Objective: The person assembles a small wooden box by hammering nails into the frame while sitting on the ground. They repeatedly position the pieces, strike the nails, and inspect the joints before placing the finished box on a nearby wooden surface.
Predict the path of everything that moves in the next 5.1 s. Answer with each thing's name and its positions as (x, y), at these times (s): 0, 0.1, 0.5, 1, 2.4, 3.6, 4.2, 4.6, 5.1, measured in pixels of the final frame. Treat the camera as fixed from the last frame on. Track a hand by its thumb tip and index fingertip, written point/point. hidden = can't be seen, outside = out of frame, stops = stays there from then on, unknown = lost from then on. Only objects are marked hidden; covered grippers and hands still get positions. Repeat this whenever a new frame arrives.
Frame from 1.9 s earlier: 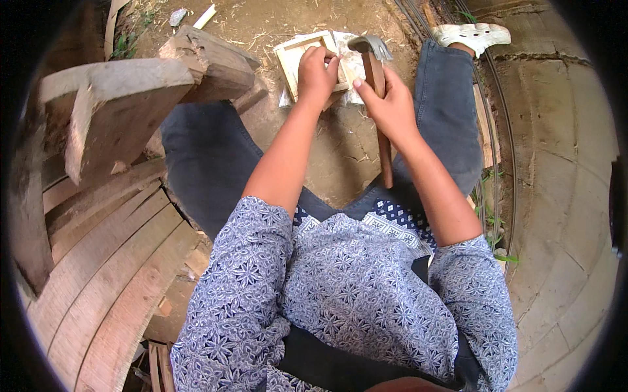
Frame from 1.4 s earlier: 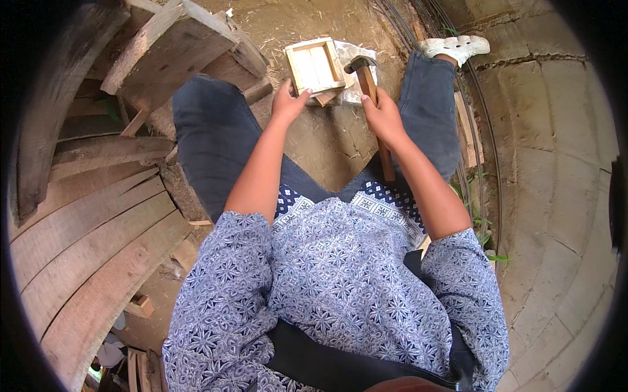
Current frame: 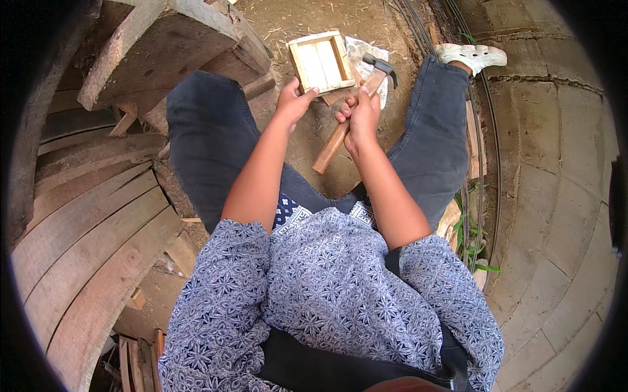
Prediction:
claw hammer with wooden handle: (357, 106) (355, 106) (353, 103) (370, 91) (379, 89) (369, 84) (391, 69) (397, 71) (374, 87)
right hand: (361, 86)/(358, 89) (358, 84)/(356, 88) (357, 83)/(355, 84) (361, 87)/(367, 73) (370, 74)/(379, 63) (371, 75)/(380, 59) (374, 73)/(385, 56) (376, 72)/(385, 54) (367, 78)/(373, 69)

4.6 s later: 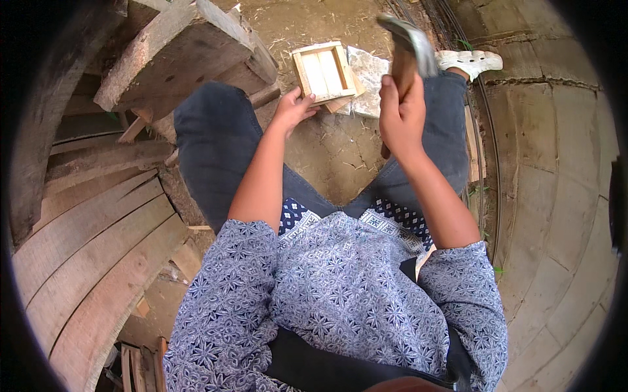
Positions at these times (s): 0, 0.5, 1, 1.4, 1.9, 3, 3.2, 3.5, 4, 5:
small wooden box: (323, 73) (332, 71) (321, 74) (322, 72) (321, 72) (359, 170) (352, 205) (365, 226) (376, 213) (362, 213)
claw hammer with wooden handle: (402, 80) (380, 96) (372, 78) (378, 75) (369, 81) (422, 206) (429, 227) (453, 234) (460, 227) (428, 282)
left hand: (315, 94)/(313, 89) (319, 95)/(316, 88) (314, 94)/(312, 89) (314, 95)/(311, 89) (315, 95)/(311, 88) (366, 193)/(349, 121) (352, 244)/(368, 142) (277, 251)/(389, 140) (316, 189)/(403, 161) (297, 245)/(385, 152)
right hand: (382, 82)/(390, 64) (373, 87)/(378, 78) (361, 75)/(366, 72) (364, 73)/(367, 68) (360, 83)/(367, 80) (383, 235)/(406, 172) (402, 251)/(411, 194) (434, 252)/(431, 216) (460, 230)/(448, 202) (432, 292)/(423, 247)

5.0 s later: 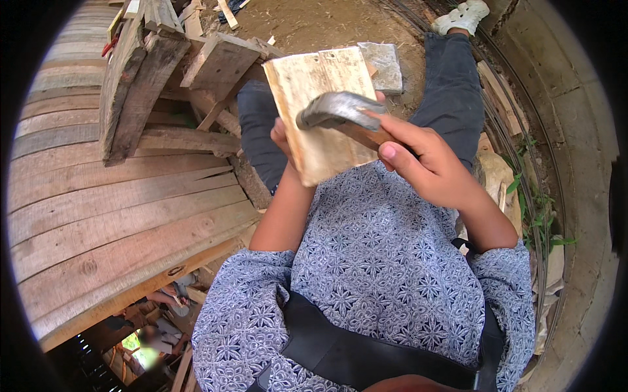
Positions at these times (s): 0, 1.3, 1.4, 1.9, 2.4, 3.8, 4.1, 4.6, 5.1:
small wooden box: (324, 110) (353, 100) (350, 100) (357, 93) (347, 73) (346, 90) (360, 86) (361, 92) (361, 92)
claw hammer with wooden handle: (388, 143) (423, 107) (421, 105) (414, 114) (421, 135) (440, 154) (440, 153) (433, 110) (415, 102)
left hand: (266, 117)/(336, 74) (316, 100)/(326, 89) (313, 103)/(323, 90) (340, 79)/(342, 78) (354, 96)/(350, 73) (397, 86)/(385, 64) (355, 80)/(333, 61) (314, 83)/(327, 81) (327, 75)/(325, 78)
right hand: (388, 147)/(365, 110) (391, 110)/(402, 82) (390, 110)/(401, 82) (406, 91)/(404, 88) (417, 107)/(409, 107) (437, 129)/(429, 133) (436, 127)/(429, 131) (419, 84)/(419, 96) (401, 80)/(400, 87)

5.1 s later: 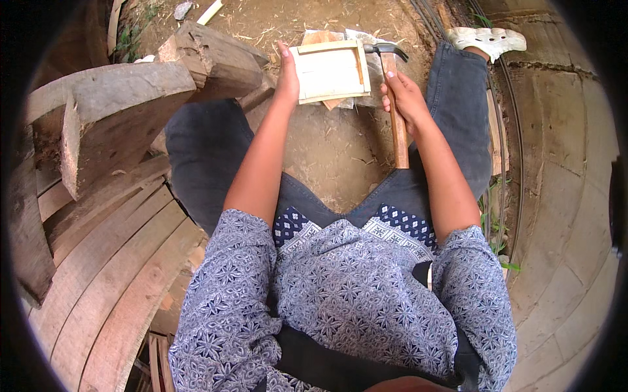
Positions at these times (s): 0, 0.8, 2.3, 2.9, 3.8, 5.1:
small wooden box: (330, 72) (339, 44) (331, 61) (323, 68) (349, 120) (327, 280)
claw hammer with wooden handle: (395, 101) (432, 96) (417, 120) (400, 123) (420, 148) (403, 229)
left hand: (293, 48)/(284, 46) (332, 63)/(331, 28) (298, 55)/(299, 41) (289, 73)/(290, 74) (301, 157)/(289, 121) (340, 341)/(275, 338)
right hand: (387, 73)/(382, 79) (419, 90)/(426, 53) (416, 95)/(413, 81) (389, 97)/(390, 87) (418, 126)/(411, 90) (390, 233)/(392, 151)

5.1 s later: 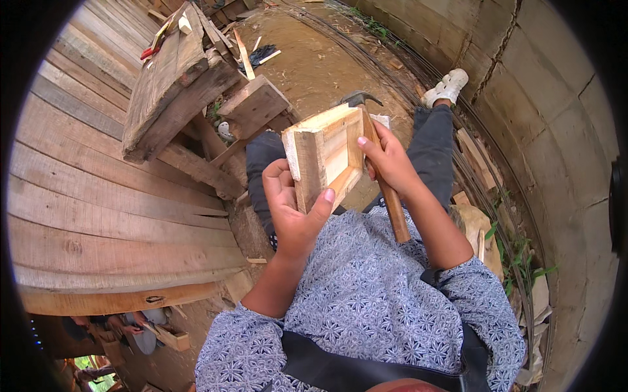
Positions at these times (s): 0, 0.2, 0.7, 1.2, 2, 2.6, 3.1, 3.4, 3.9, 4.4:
small wooden box: (327, 157) (334, 162) (310, 156) (300, 159) (302, 158) (319, 151) (330, 150) (328, 151) (315, 158) (289, 148)
claw hammer with wooden handle: (380, 165) (376, 166) (374, 170) (379, 162) (388, 164) (395, 163) (400, 164) (400, 164) (392, 167) (383, 181)
left hand: (333, 191)/(292, 159) (345, 201)/(308, 164) (284, 169)/(269, 149) (250, 176)/(250, 152) (247, 174)/(254, 150) (272, 166)/(275, 150) (288, 164)/(289, 152) (283, 167)/(290, 152) (273, 163)/(279, 151) (242, 162)/(247, 145)
right hand: (358, 139)/(359, 123) (354, 141)/(358, 126) (348, 152)/(354, 134) (353, 157)/(360, 123) (364, 157)/(367, 124) (375, 145)/(380, 125) (381, 138)/(385, 126) (378, 140)/(383, 125) (369, 151)/(374, 132) (365, 160)/(367, 166)

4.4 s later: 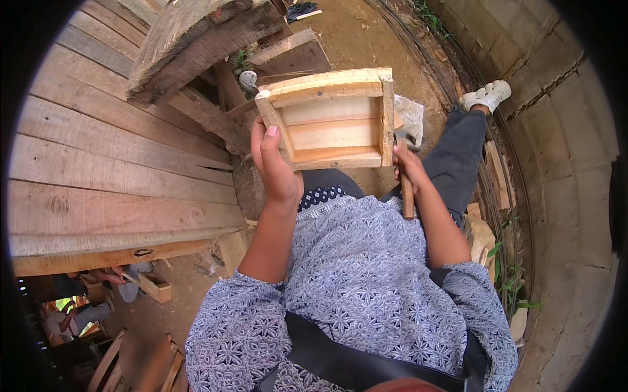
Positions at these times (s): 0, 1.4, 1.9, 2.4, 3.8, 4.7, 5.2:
small wooden box: (329, 120) (364, 129) (369, 136) (364, 159) (380, 148) (382, 94) (405, 61)
claw hammer with wooden handle: (406, 172) (395, 190) (399, 191) (404, 186) (412, 166) (433, 152) (470, 135)
left hand: (271, 125)/(278, 105) (356, 129)/(349, 124) (356, 135)/(357, 131) (369, 151)/(361, 146) (361, 153)/(353, 149) (367, 127)/(342, 91) (388, 118)/(339, 50)
right hand: (394, 147)/(393, 152) (377, 171)/(380, 174) (383, 169)/(386, 176) (402, 153)/(394, 166) (406, 148)/(407, 137) (420, 138)/(427, 116) (461, 123)/(466, 87)

